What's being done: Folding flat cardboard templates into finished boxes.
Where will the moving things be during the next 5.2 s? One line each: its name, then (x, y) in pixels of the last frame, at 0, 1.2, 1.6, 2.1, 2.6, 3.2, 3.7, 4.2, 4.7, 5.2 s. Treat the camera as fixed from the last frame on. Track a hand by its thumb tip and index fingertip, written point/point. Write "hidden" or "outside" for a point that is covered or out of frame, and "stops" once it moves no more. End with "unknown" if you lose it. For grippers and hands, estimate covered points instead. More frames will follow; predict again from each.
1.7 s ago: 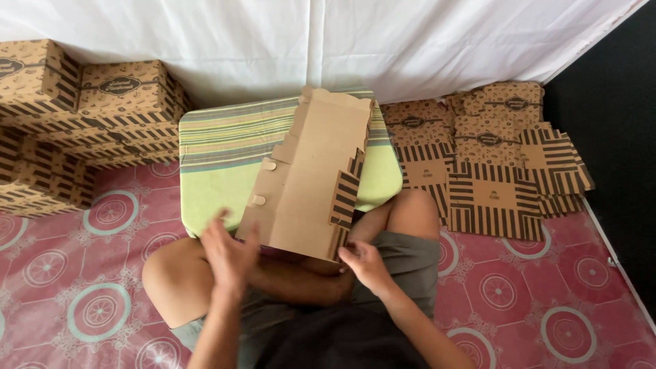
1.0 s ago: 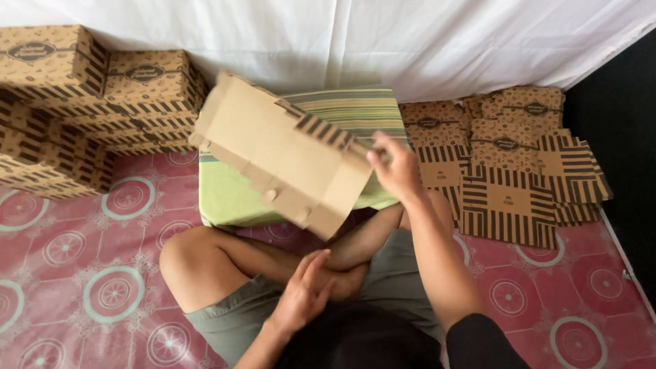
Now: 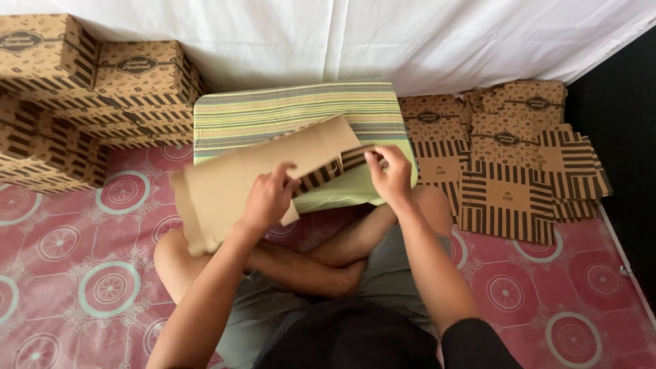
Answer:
left hand: (299, 182)/(297, 168) (287, 168)/(278, 154) stops
right hand: (363, 152)/(369, 150) (283, 210)/(311, 159) (298, 244)/(275, 209) (322, 168)/(353, 131) (290, 202)/(318, 148) (334, 209)/(320, 151) (320, 171)/(350, 127) (294, 198)/(321, 143) (291, 241)/(274, 196) (324, 176)/(352, 131)

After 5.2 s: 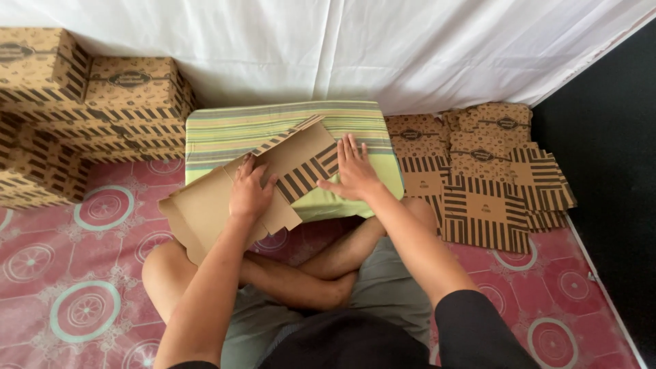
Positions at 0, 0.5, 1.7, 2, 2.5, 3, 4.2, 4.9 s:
right hand: (315, 184)/(340, 142) (292, 207)/(315, 155) (303, 186)/(331, 145) (290, 207)/(313, 157) (293, 260)/(263, 214) (311, 184)/(337, 142) (325, 172)/(333, 124) (310, 192)/(334, 147)

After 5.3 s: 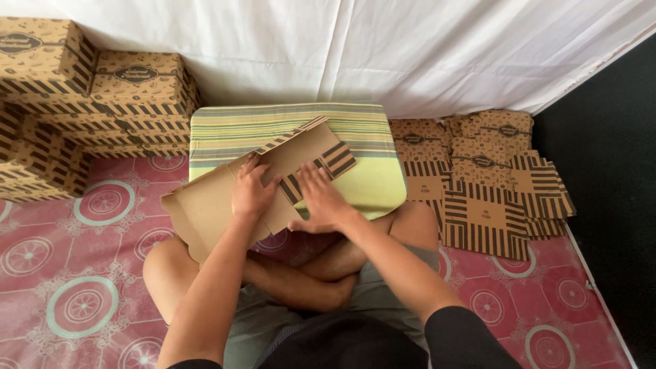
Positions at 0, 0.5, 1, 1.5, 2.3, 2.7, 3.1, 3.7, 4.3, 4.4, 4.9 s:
left hand: (280, 178)/(270, 166) (281, 177)/(271, 166) (281, 178)/(270, 166) (281, 178)/(270, 166) (281, 178)/(270, 166) (282, 178)/(271, 166) (281, 178)/(271, 166) (281, 177)/(270, 167) (273, 176)/(266, 167) (265, 171)/(264, 164) (251, 234)/(260, 212)
right hand: (283, 227)/(298, 171) (324, 216)/(304, 167) (316, 199)/(337, 152) (278, 232)/(291, 176) (318, 184)/(341, 144) (287, 229)/(299, 172) (294, 244)/(273, 204) (310, 190)/(330, 147) (274, 255)/(268, 209) (286, 230)/(279, 197) (352, 159)/(361, 140)

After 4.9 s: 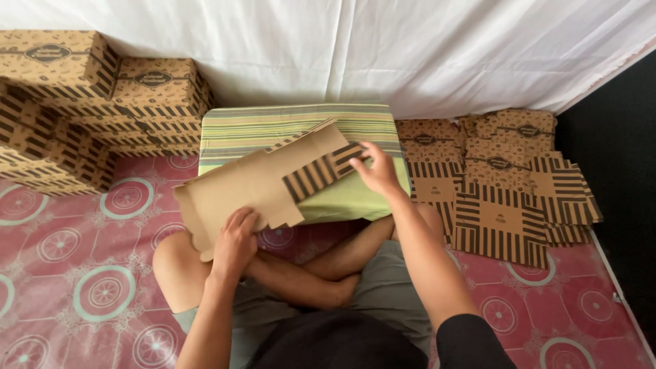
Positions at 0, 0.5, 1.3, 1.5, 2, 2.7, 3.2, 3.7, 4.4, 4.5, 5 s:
brown cardboard box template with striped flaps: (269, 184) (321, 155) (319, 154) stops
left hand: (249, 235)/(258, 213) (284, 191)/(271, 170) (291, 195)/(279, 170) (294, 185)/(275, 174) (292, 181)/(282, 160) stops
right hand: (350, 161)/(359, 142) (367, 196)/(397, 177) (300, 211)/(318, 172) (292, 218)/(315, 174) (285, 233)/(307, 179) (286, 212)/(308, 170) (286, 201)/(311, 163) (283, 202)/(312, 163) (280, 204)/(309, 163) (280, 218)/(310, 174) (278, 190)/(314, 160)

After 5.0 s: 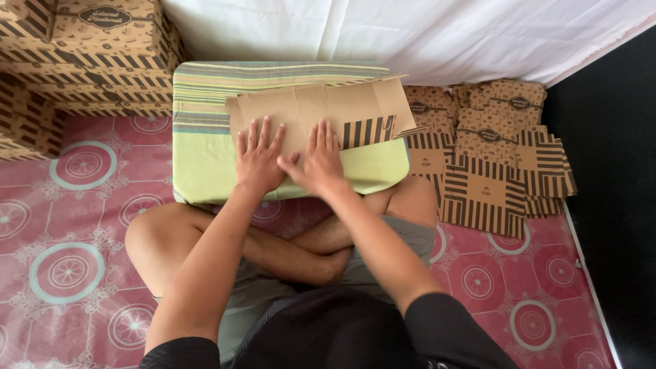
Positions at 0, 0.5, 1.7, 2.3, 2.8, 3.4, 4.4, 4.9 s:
right hand: (277, 160)/(315, 127) (280, 146)/(319, 118) (282, 194)/(313, 148) (284, 198)/(313, 152) (274, 186)/(312, 144) (281, 197)/(311, 152) (275, 162)/(319, 133) (280, 173)/(317, 136)

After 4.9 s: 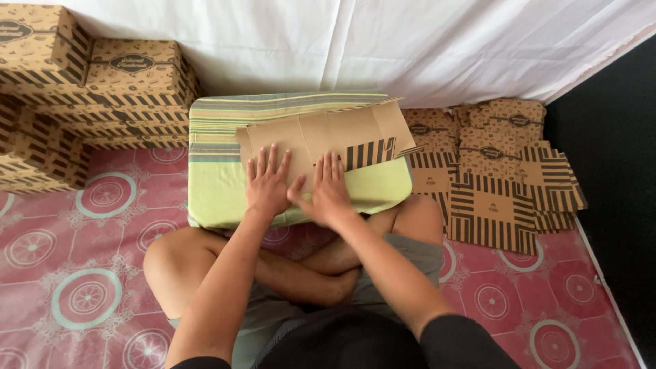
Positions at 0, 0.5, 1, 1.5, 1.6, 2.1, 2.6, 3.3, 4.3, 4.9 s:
left hand: (303, 177)/(288, 152) (300, 178)/(287, 152) (298, 178)/(286, 152) (302, 179)/(288, 153) (300, 179)/(287, 153) (297, 181)/(285, 153) (261, 191)/(260, 173) (269, 200)/(265, 180) stops
right hand: (288, 194)/(322, 159) (285, 182)/(316, 147) (282, 179)/(309, 145) (289, 168)/(318, 140) (287, 168)/(319, 140) (284, 168)/(320, 141) (316, 241)/(325, 213) (295, 243)/(311, 203) (267, 245)/(279, 182) (271, 263)/(276, 199)

